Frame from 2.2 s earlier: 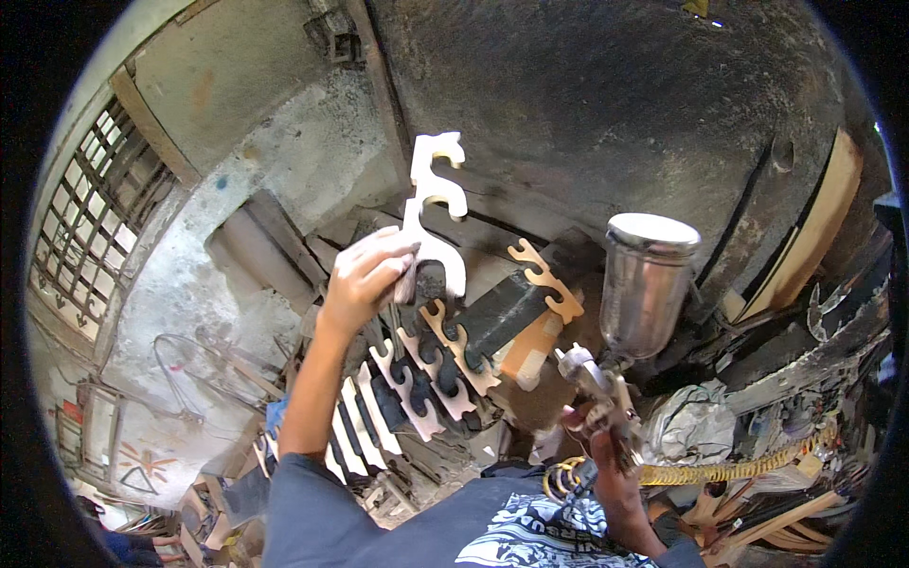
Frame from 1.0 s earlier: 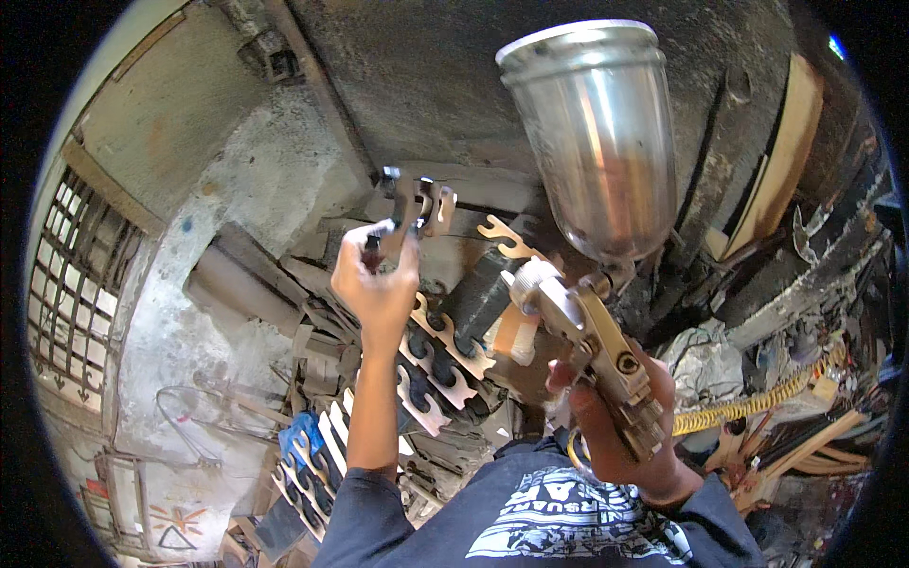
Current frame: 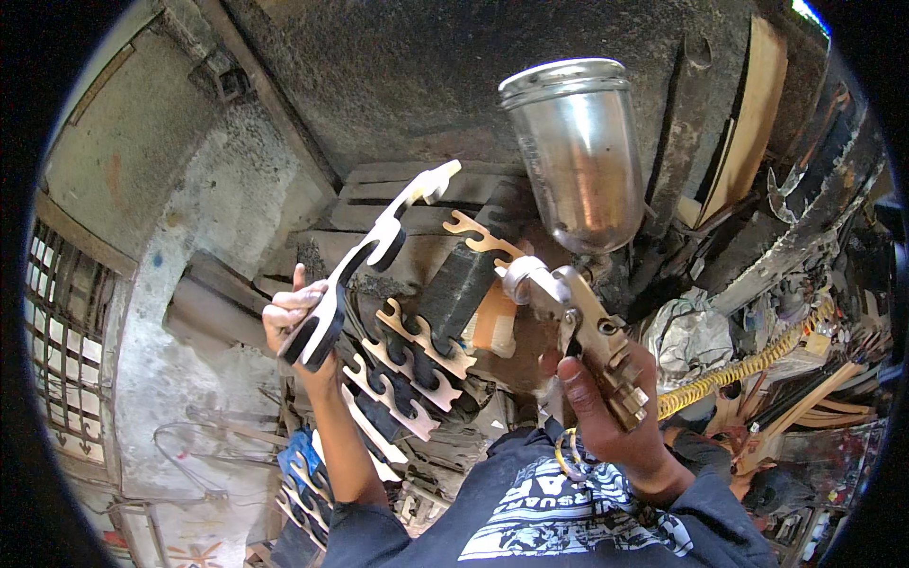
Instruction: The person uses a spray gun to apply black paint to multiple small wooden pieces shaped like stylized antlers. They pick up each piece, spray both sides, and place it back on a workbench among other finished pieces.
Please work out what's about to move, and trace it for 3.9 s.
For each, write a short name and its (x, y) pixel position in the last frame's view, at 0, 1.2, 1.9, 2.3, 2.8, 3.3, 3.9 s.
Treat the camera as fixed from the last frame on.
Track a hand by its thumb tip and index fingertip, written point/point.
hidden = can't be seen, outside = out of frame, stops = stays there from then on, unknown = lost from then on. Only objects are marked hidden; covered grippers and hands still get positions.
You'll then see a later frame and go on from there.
metal spray gun with paint cup: (579, 241) (513, 244) (573, 248) (564, 244) (628, 208) (576, 219) (665, 200)
antler-shaped wooden piece: (366, 256) (394, 224) (355, 256) (329, 281) (321, 259) (445, 180) (450, 196)
yellow coiled air hose: (731, 373) (687, 390) (712, 380) (734, 359) (756, 350) (739, 375) (752, 371)
left hand: (325, 310)/(298, 317) (392, 232)/(360, 251) (316, 292)/(289, 298) (256, 351)/(239, 349) (254, 331)/(252, 320) (428, 257)/(435, 254) (430, 277)/(439, 274)
right hand: (551, 372)/(573, 328) (506, 343)/(513, 332) (551, 335)/(549, 327) (582, 360)/(576, 347) (627, 312)/(620, 289) (566, 354)/(570, 330) (620, 332)/(622, 301)

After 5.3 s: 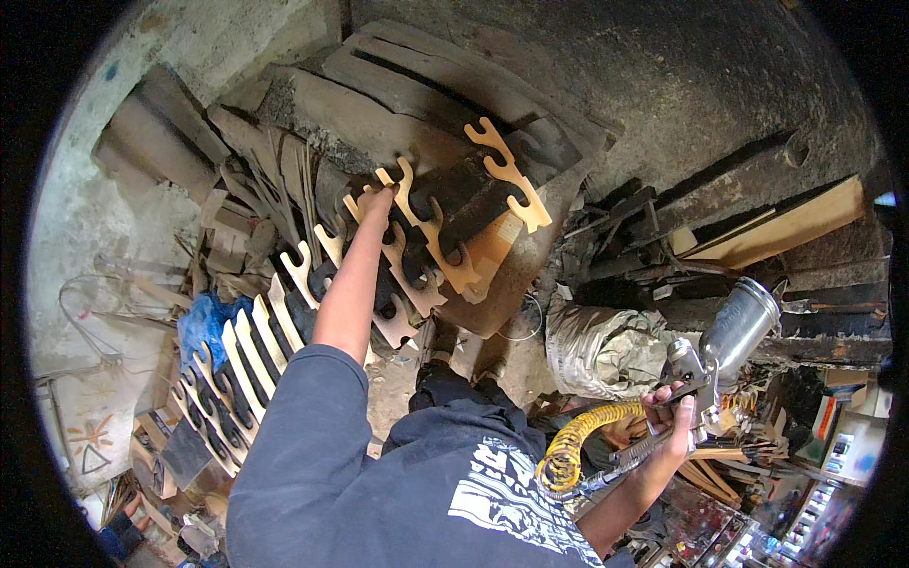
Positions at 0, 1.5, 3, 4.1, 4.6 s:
metal spray gun with paint cup: (717, 355) (743, 445) (819, 332) (779, 323) (772, 305)
antler-shaped wooden piece: (430, 234) (599, 375) stops
antler-shaped wooden piece: (508, 173) (503, 158) (468, 105) (483, 110) (520, 112)
yellow coiled air hose: (589, 423) (647, 406) (778, 498) (758, 500) (748, 500)
left hand: (394, 188)/(384, 195) (525, 203)/(526, 177) (360, 187)/(376, 181) (393, 184)/(411, 176) (424, 179)/(442, 177)
right hand: (692, 398)/(678, 383) (713, 474)/(706, 458) (740, 421)/(753, 395) (703, 426)/(703, 395) (695, 411)/(697, 384)

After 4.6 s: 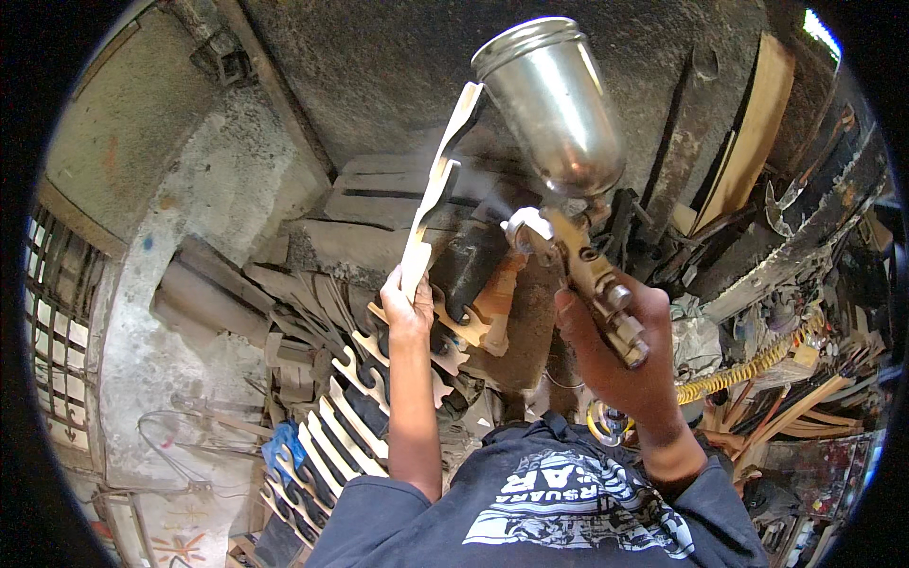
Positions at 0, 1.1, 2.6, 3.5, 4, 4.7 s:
metal spray gun with paint cup: (571, 192) (632, 228) (599, 244) (657, 272) (614, 276) (598, 230)
antler-shaped wooden piece: (438, 192) (419, 211) (541, 210) (379, 253) (384, 254) (491, 202)
yellow coiled air hose: (731, 376) (739, 358) (722, 372) (766, 356) (753, 365) (720, 379)
left hand: (398, 265)/(408, 259) (388, 297)/(381, 285) (501, 310)/(492, 297) (317, 243)/(332, 243) (325, 247)/(339, 249) (526, 328)/(515, 307)
right hand: (558, 306)/(561, 289) (599, 343)/(620, 302) (548, 325)/(555, 306) (631, 434)/(630, 385) (615, 405)/(605, 376) (544, 311)/(552, 283)

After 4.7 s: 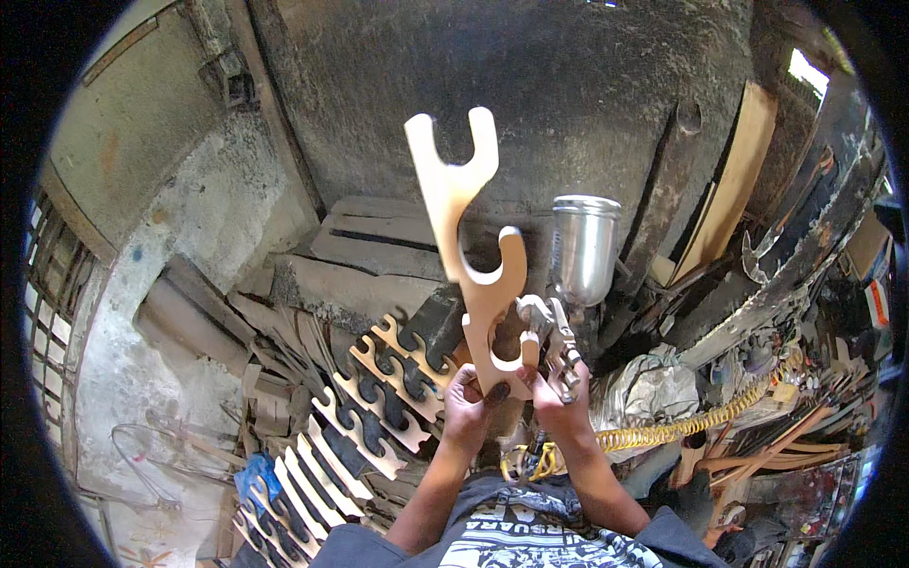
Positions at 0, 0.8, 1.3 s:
metal spray gun with paint cup: (575, 291) (626, 322) (622, 308)
antler-shaped wooden piece: (476, 263) (395, 223) (390, 230)
yellow coiled air hose: (689, 426) (712, 427) (728, 425)
left hand: (504, 382)/(494, 361) (396, 253)/(395, 235) (387, 258)/(385, 245)
right hand: (521, 366)/(530, 341) (590, 403)/(583, 390) (574, 436)/(580, 409)

